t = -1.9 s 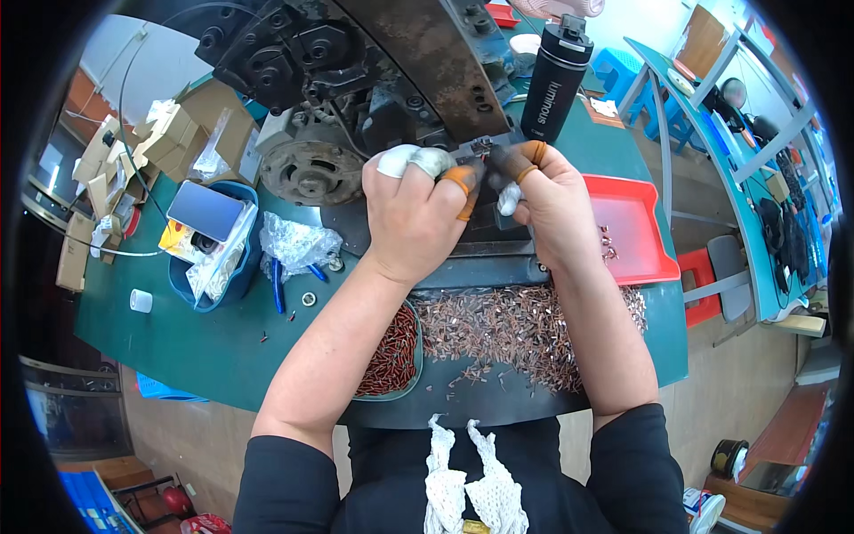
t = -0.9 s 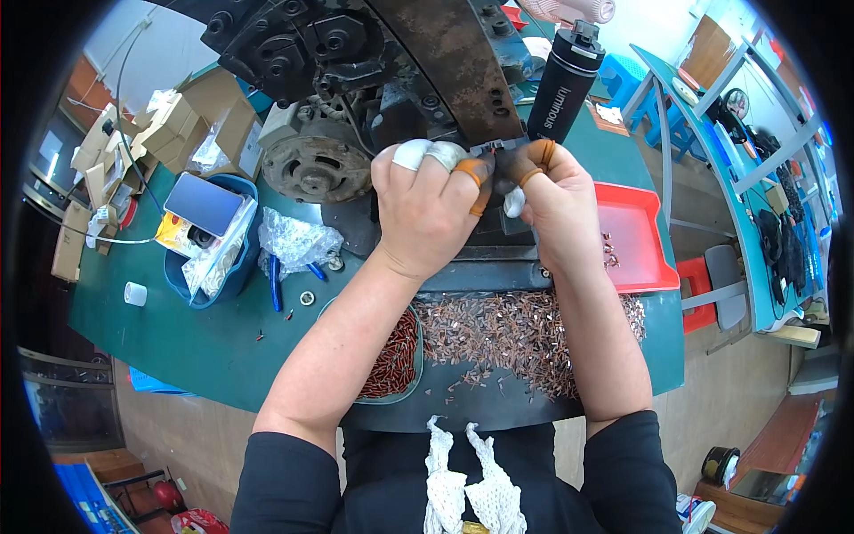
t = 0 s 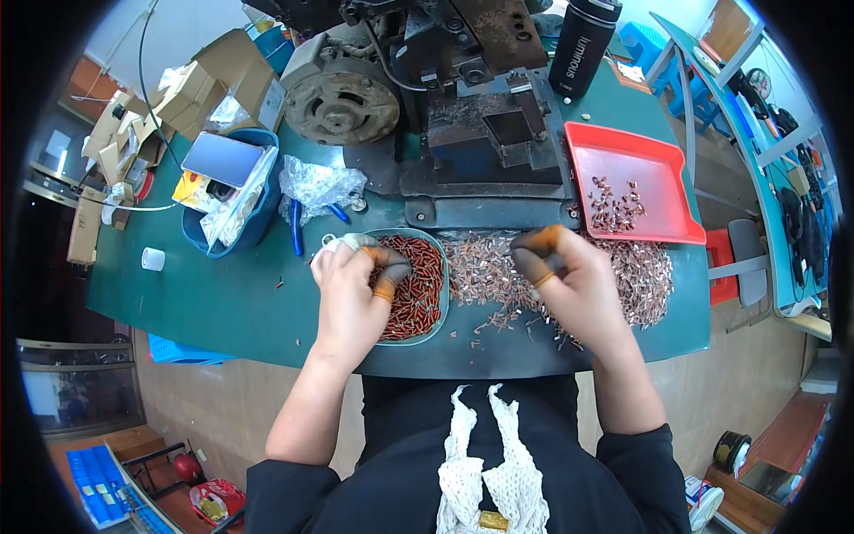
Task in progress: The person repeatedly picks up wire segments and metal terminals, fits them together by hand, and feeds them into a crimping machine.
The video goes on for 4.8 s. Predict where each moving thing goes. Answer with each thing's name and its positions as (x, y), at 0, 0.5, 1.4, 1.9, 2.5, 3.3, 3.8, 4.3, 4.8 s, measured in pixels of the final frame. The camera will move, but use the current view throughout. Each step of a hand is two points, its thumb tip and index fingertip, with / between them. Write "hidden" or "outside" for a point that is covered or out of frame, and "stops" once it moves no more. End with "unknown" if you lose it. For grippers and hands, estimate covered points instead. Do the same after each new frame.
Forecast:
short red wire segment: hidden (448, 273) (472, 316) (475, 304) (505, 101) (515, 89) (510, 88) (505, 87) (551, 137)
small copper terminal: hidden hidden hidden hidden (522, 93) (518, 88) (514, 83) (511, 82) (555, 133)
left hand: (396, 272)/(393, 267) (445, 285)/(443, 263) (470, 329)/(463, 315) (468, 315)/(461, 305) (492, 122)/(486, 110) (506, 114)/(500, 105) (503, 115)/(495, 105) (499, 112)/(495, 99) (528, 160)/(542, 138)
right hand: (520, 259)/(522, 246) (459, 282)/(451, 283) (535, 342)/(538, 332) (533, 332)/(539, 322) (537, 89)/(534, 99) (531, 92)/(538, 96) (523, 95)/(536, 91) (519, 99)/(530, 97) (580, 138)/(587, 135)

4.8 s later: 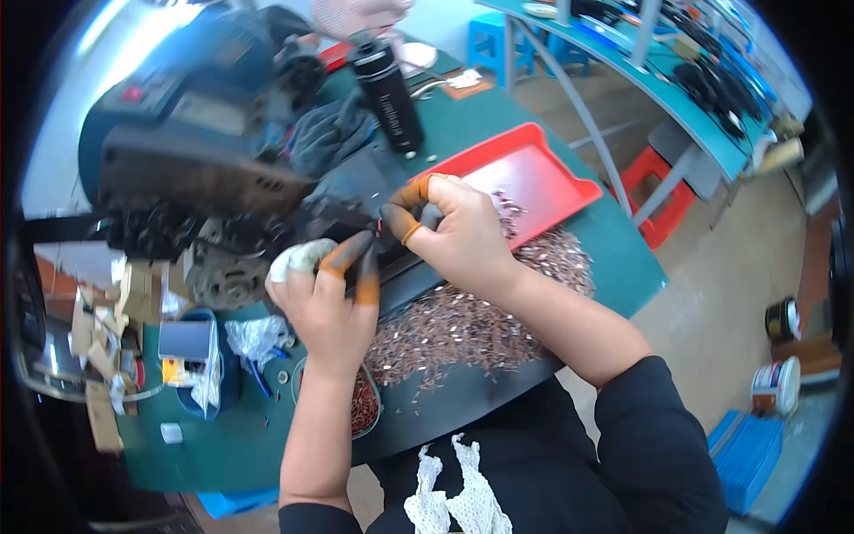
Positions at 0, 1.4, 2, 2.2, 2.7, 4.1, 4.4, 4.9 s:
short red wire segment: (378, 227) hidden (449, 343) (435, 346) (414, 348) hidden hidden hidden
left hand: (374, 255)/(366, 236) (278, 360)/(271, 359) (442, 361)/(428, 321) (436, 357)/(408, 319) (411, 357)/(395, 330) (389, 375)/(379, 364) (351, 363)/(349, 362) (355, 370)/(364, 349)
right hand: (401, 210)/(411, 200) (547, 334)/(542, 326) (484, 346)/(472, 325) (454, 348)/(443, 328) (425, 355)/(421, 340) (505, 400)/(507, 391) (453, 389)/(451, 371) (449, 387)/(447, 372)

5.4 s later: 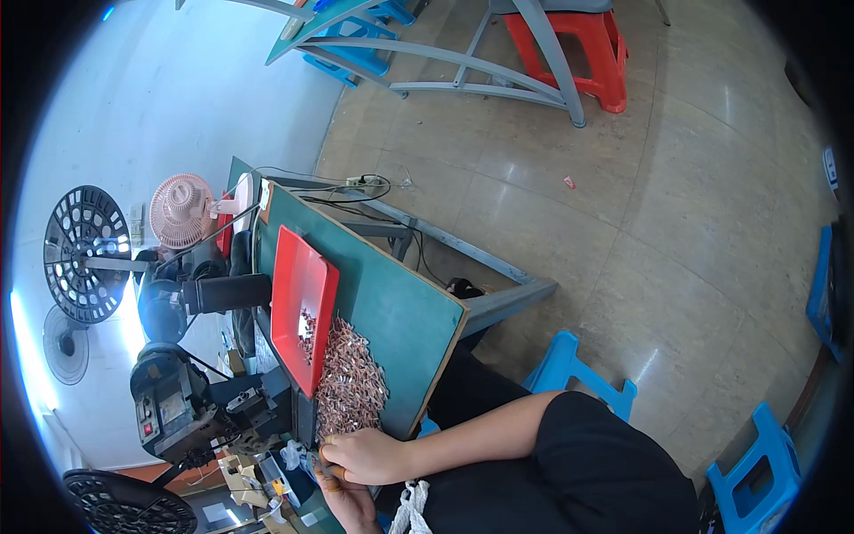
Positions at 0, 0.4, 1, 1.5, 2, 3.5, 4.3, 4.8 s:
short red wire segment: hidden hidden hidden (248, 411) (242, 394) hidden hidden hidden
left hand: (318, 471)/(322, 449) (321, 465)/(318, 453) (302, 450)/(298, 451) (260, 415)/(251, 423) (260, 400)/(250, 410) (329, 463)/(316, 458) (339, 467)/(331, 466) (324, 473)/(306, 472)
right hand: (337, 469)/(334, 459) (341, 469)/(335, 456) (337, 443)/(337, 434) (242, 399)/(248, 394) (240, 389)/(244, 385) (285, 360)/(285, 350) (335, 443)/(332, 436) (322, 468)/(323, 461)

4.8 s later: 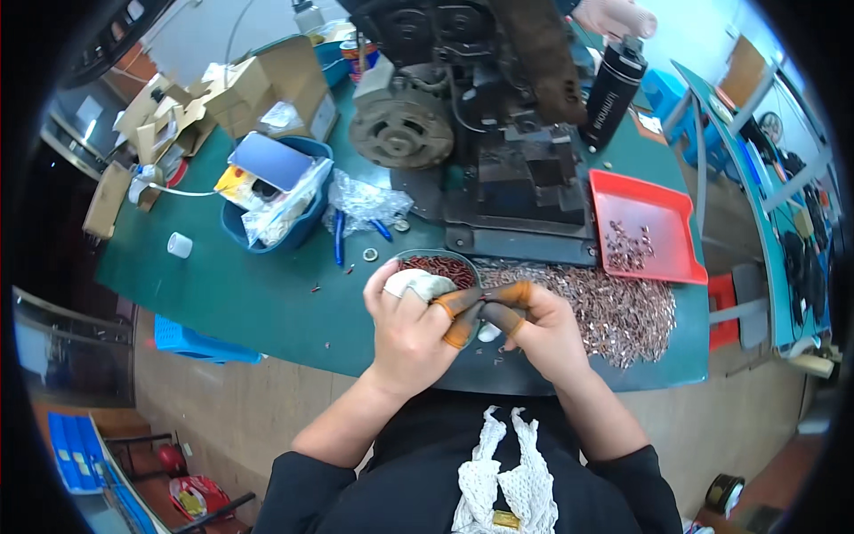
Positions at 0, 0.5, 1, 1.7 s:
short red wire segment: (480, 302) (496, 329) (505, 335) (515, 327)
small copper terminal: (484, 303) (500, 330) (527, 355) (546, 339)
left hand: (467, 313)/(474, 293) (491, 342)/(494, 316) (502, 347)/(499, 329) (506, 336)/(501, 323)
right hand: (486, 312)/(485, 302) (506, 327)/(506, 329) (539, 365)/(544, 353) (551, 349)/(562, 340)

